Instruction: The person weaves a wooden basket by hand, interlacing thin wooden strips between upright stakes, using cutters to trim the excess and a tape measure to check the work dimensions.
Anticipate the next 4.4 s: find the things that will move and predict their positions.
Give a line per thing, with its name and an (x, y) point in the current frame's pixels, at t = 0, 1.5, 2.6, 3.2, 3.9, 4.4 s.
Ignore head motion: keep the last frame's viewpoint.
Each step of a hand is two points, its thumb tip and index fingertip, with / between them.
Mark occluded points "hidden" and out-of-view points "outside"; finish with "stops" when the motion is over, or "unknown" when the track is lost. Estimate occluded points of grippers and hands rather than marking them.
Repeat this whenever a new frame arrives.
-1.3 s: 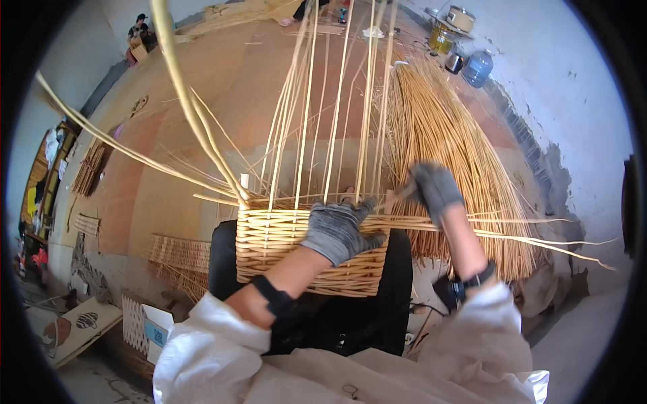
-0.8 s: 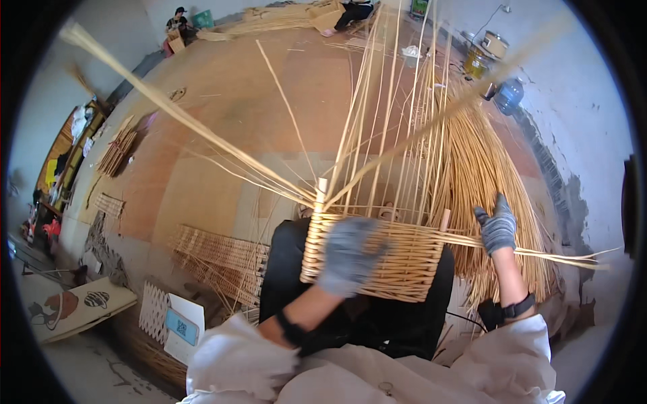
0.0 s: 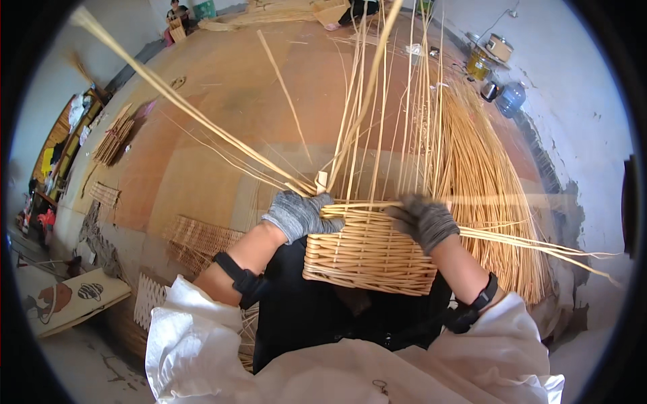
left hand: (337, 225)/(321, 206) (358, 191)/(327, 189) (395, 236)/(390, 214) (311, 222)/(306, 212) (331, 216)/(331, 204) (326, 220)/(313, 197)
right hand: (384, 199)/(383, 194) (424, 216)/(420, 222) (481, 237)/(475, 230) (293, 213)/(295, 206) (349, 188)/(351, 191) (368, 195)/(364, 178)

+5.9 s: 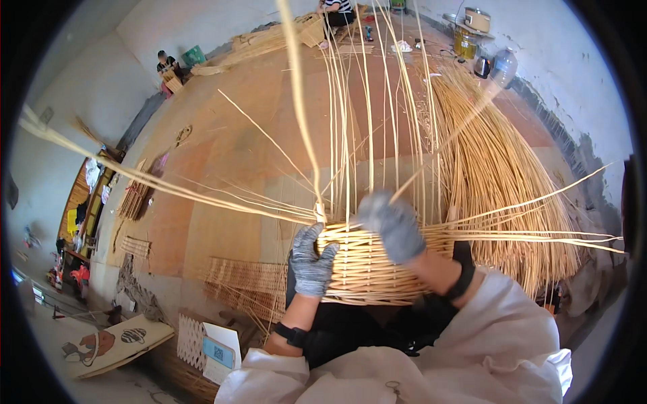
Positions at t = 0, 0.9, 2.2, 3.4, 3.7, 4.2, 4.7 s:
blue tape measure: hidden hidden hidden (349, 333) (346, 333) (341, 335) (464, 291)
left hand: (334, 247)/(322, 228) (364, 226)/(350, 227) (346, 287)/(348, 274) (332, 229)/(331, 201) (340, 234)/(344, 220) (340, 234)/(345, 218) (323, 249)/(309, 228)
right hand: (380, 213)/(375, 208) (427, 197)/(421, 188) (477, 319)/(474, 316) (338, 309)/(335, 317) (334, 316)/(333, 324) (335, 320)/(338, 329) (477, 282)/(469, 278)

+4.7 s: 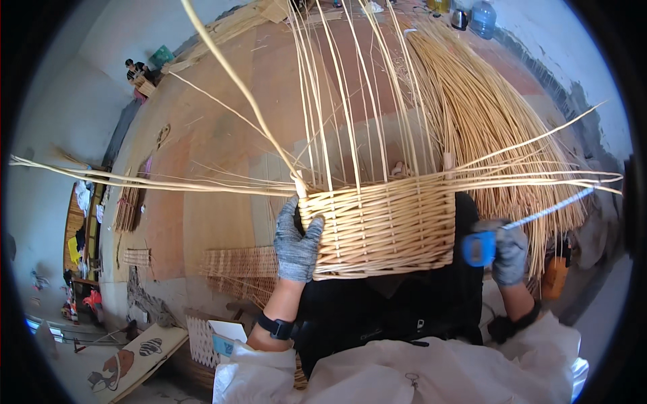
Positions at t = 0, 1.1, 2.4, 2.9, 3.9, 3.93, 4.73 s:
woven wicker basket with upright stakes: (379, 227) (367, 241) (389, 220) (370, 231) (383, 229) (383, 229) (387, 224)
blue tape measure: (479, 248) (495, 273) (502, 252) stops
purple-handled cutters: hidden hidden (527, 275) (435, 171) (379, 178) (382, 176) (422, 164)
left hand: (319, 220)/(301, 199) (332, 216)/(317, 190) (463, 237)/(455, 216) (421, 258)/(416, 241) (373, 221)/(353, 200) (372, 220)/(352, 200) (380, 205)/(373, 189)
right hand: (493, 237)/(483, 234) (486, 290)/(487, 290) (545, 260)/(550, 245) (428, 214)/(429, 183) (400, 153)/(396, 145) (407, 152)/(404, 143) (449, 145)/(443, 135)

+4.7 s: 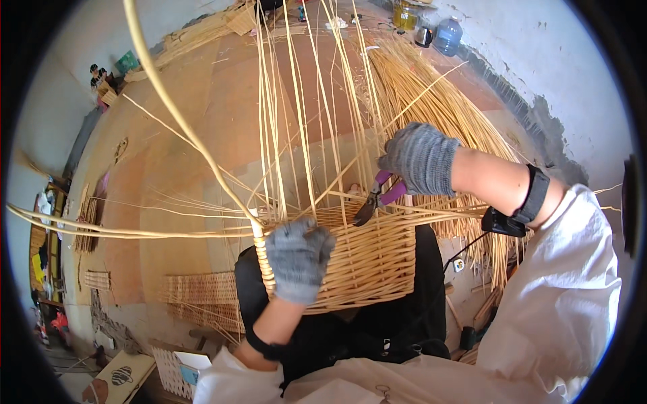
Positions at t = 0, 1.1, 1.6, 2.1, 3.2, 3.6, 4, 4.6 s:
purple-handled cutters: (376, 196) (469, 289) hidden hidden hidden hidden hidden hidden
left hand: (334, 238)/(327, 223) (383, 218)/(377, 205) (350, 137)/(356, 95) (212, 345)/(216, 346) (271, 276)/(273, 271) (289, 265)/(273, 246) (327, 244)/(304, 204) (330, 221)/(315, 221)
right hand: (403, 176)/(397, 167) (468, 303)/(466, 300) (440, 301)/(442, 293) (434, 245)/(424, 243) (418, 193)/(407, 199) (388, 189)/(377, 195) (371, 201)/(365, 190) (385, 169)/(384, 163)

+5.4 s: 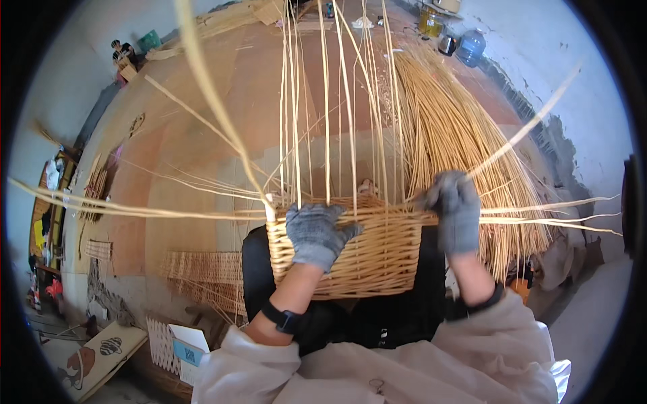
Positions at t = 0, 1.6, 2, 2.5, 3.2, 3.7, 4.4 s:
left hand: (360, 230)/(335, 209) (352, 229)/(359, 210) (357, 231)/(361, 211) (355, 228)/(362, 211) (358, 212)/(363, 196) (379, 228)/(370, 197) (394, 237)/(385, 213)
right hand: (441, 184)/(436, 189) (414, 215)/(399, 217) (426, 228)/(422, 223) (432, 221)/(429, 217) (382, 139)/(375, 118) (441, 207)/(434, 192) (457, 205)/(450, 198)

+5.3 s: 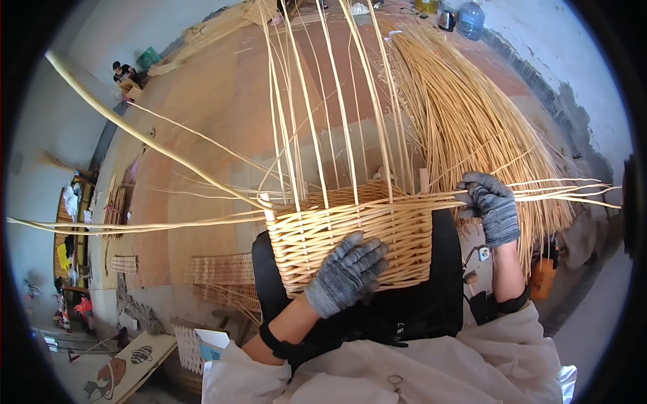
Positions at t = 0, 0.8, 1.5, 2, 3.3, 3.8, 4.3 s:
left hand: (373, 284)/(385, 262) (372, 287)/(384, 269) (353, 234)/(314, 185) (354, 253)/(304, 201) (367, 232)/(357, 195) (381, 191)/(373, 176) (398, 201)/(383, 196)
right hand: (472, 184)/(466, 177) (476, 185)/(471, 176) (415, 207)/(412, 190) (399, 216)/(403, 208) (432, 183)/(433, 177) (449, 200)/(441, 187) (452, 181)/(451, 178)

